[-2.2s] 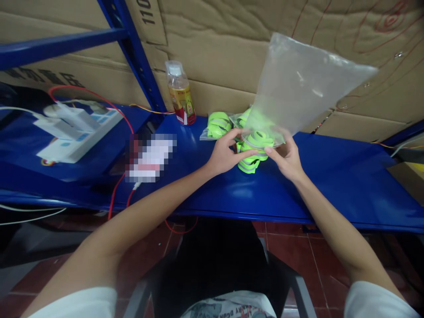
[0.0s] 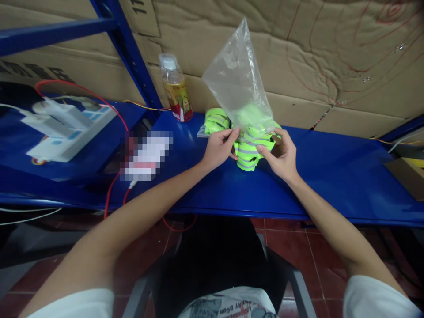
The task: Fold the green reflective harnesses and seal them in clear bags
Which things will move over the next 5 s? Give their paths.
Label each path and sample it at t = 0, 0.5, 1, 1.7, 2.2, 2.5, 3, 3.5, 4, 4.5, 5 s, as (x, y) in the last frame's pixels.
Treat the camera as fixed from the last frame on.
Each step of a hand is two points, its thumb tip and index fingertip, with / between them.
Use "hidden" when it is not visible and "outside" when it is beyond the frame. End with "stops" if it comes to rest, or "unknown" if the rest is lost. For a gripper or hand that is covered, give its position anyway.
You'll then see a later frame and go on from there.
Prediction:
green reflective harness: (252, 148) (251, 149) (252, 149) (253, 149) (251, 147) (251, 147) (251, 149) (250, 150) (249, 148) (249, 145) (249, 138)
clear zip bag: (240, 81) (234, 80) (235, 87) (260, 99) (254, 102) (254, 104) (252, 110) (251, 117) (251, 111) (256, 107) (256, 105)
left hand: (244, 128)/(240, 143) (245, 130)/(239, 145) (245, 131)/(240, 146) (254, 152)/(246, 144) (251, 146)/(242, 141) (250, 146)/(236, 129) (249, 146)/(244, 120) (249, 145)/(244, 126) (248, 144)/(244, 127) (247, 141)/(235, 133) (244, 131)/(232, 123)
right hand: (257, 149)/(266, 131) (258, 149)/(264, 126) (257, 152)/(266, 122) (258, 148)/(268, 128) (268, 139)/(270, 128) (269, 138)/(269, 130) (267, 137)/(273, 134) (263, 143)/(263, 132) (262, 143)/(268, 138) (255, 147)/(264, 143) (248, 160)/(260, 128)

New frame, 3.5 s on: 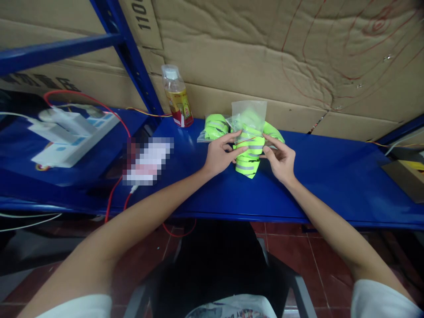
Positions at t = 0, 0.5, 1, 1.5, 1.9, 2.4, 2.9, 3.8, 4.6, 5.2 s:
green reflective harness: (249, 154) (248, 152) (248, 149) (247, 143) (248, 140) (253, 138) (252, 141) (249, 138) (256, 140) (252, 132)
clear zip bag: (249, 122) (249, 117) (254, 113) (254, 111) (252, 111) (253, 116) (251, 118) (242, 122) (253, 130) (250, 127)
left hand: (248, 149)/(243, 131) (247, 148)/(243, 132) (246, 145)/(234, 138) (243, 135)/(231, 128) (239, 137)/(236, 130) (242, 146)/(247, 123) (242, 150)/(243, 133) (239, 146)/(236, 145) (244, 158)/(256, 139) (250, 151)/(253, 141)
right hand: (261, 147)/(261, 136) (261, 147)/(266, 142) (254, 151)/(262, 147) (247, 163)/(259, 132) (249, 157)/(257, 133) (257, 154)/(262, 129) (258, 154)/(262, 131) (249, 160)/(258, 134) (255, 151)/(263, 135) (254, 154)/(261, 133)

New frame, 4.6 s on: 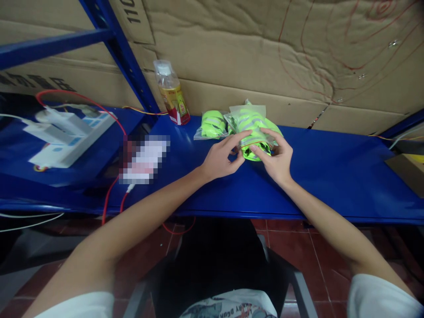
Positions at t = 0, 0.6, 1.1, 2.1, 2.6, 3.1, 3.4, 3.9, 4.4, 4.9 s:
green reflective harness: (252, 136) (248, 128) (248, 125) (244, 126) (263, 137) (250, 157) (241, 167) (243, 167) (241, 165) (242, 162)
clear zip bag: (249, 125) (246, 123) (247, 123) (244, 126) (267, 136) (250, 155) (241, 163) (243, 164) (242, 161) (241, 160)
left hand: (241, 155)/(252, 135) (246, 148)/(249, 137) (241, 150)/(255, 143) (242, 151)/(252, 130) (251, 157)/(239, 122) (246, 149)/(233, 158) (240, 139)/(227, 153) (244, 139)/(241, 145) (243, 139)/(239, 136) (233, 127)/(231, 135)
right hand: (251, 147)/(259, 130) (250, 150)/(257, 129) (250, 150)/(258, 135) (261, 140)/(260, 136) (284, 127)/(278, 141) (261, 137)/(261, 143) (249, 151)/(249, 146) (254, 143)/(252, 150) (258, 138)/(257, 142) (260, 137)/(260, 140)

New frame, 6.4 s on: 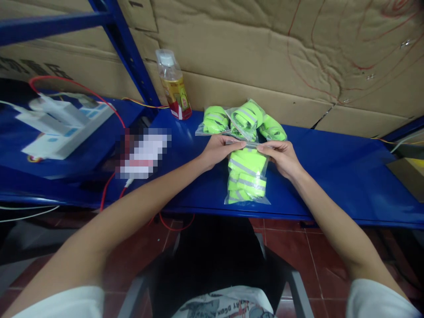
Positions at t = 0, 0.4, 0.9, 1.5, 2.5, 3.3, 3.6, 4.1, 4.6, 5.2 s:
green reflective harness: (247, 175) (249, 175) (262, 186) (259, 181) (260, 183) stops
clear zip bag: (247, 172) (250, 172) (260, 183) (257, 178) (258, 181) stops
left hand: (248, 143)/(244, 144) (246, 145)/(243, 148) (250, 159)/(244, 165) (248, 153)/(239, 161) (255, 152)/(240, 161) (253, 152)/(243, 159) (253, 153)/(243, 161) (252, 150)/(238, 159) stops
right hand: (256, 147)/(257, 144) (254, 143)/(254, 145) (250, 155)/(248, 155) (252, 146)/(252, 151) (252, 146)/(252, 152) (249, 151)/(250, 151) (249, 152)/(249, 151) (248, 152)/(250, 154) stops

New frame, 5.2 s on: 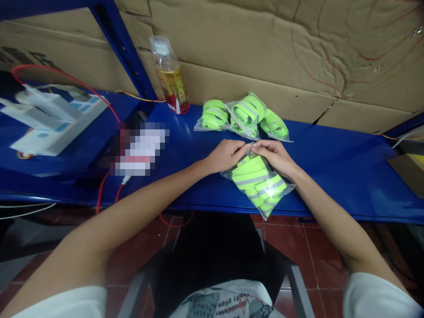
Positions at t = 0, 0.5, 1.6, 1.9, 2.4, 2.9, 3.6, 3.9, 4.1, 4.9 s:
left hand: (252, 146)/(236, 158) (254, 148)/(237, 158) (253, 151)/(243, 158) (253, 149)/(239, 157) (252, 150)/(246, 155) (250, 149)/(244, 154) (250, 150)/(245, 154) (252, 150)/(241, 158) stops
right hand: (248, 151)/(251, 154) (253, 146)/(255, 151) (251, 150)/(253, 148) (257, 144)/(259, 147) (253, 149)/(256, 148) (254, 145)/(256, 146) (253, 147)/(254, 145) (252, 149)/(252, 149) (251, 149)/(249, 147) (252, 144)/(250, 150)

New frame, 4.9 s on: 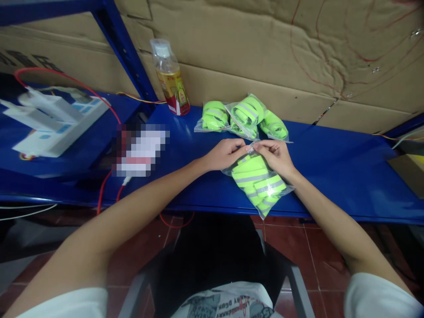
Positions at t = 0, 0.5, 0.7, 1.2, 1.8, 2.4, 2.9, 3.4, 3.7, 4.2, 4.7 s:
green reflective harness: (258, 182) (255, 171) (261, 169) (265, 143) (332, 103) (303, 131) (317, 130) stops
clear zip bag: (258, 180) (253, 167) (260, 165) (269, 137) (333, 99) (303, 131) (318, 131) stops
bagged green harness: (215, 117) (215, 117) (215, 117) (215, 117) (215, 117) (215, 117) (216, 113) (217, 115) (221, 117) (229, 120) (244, 117)
bagged green harness: (248, 111) (248, 111) (248, 111) (248, 111) (248, 111) (248, 111) (252, 112) (261, 114) (261, 117) (273, 117) (283, 110)
bagged green harness: (274, 125) (274, 125) (274, 125) (274, 125) (274, 125) (274, 125) hidden hidden hidden (300, 121) (311, 124)
left hand: (253, 148)/(240, 157) (245, 133)/(233, 143) (245, 129)/(235, 140) (254, 150)/(248, 138) (245, 144)/(245, 145) (235, 135)/(236, 129) (230, 139)/(224, 113) (223, 130)/(221, 116) (224, 134)/(224, 119) (228, 131)/(230, 121) (227, 118)/(232, 108)
right hand: (251, 145)/(249, 150) (254, 161)/(247, 150) (254, 161)/(250, 146) (259, 150)/(262, 118) (325, 114)/(335, 103) (312, 130)/(306, 128) (250, 138)/(251, 114) (262, 137)/(257, 116) (256, 142)/(254, 122) (267, 131)/(269, 122) (251, 143)/(258, 112)

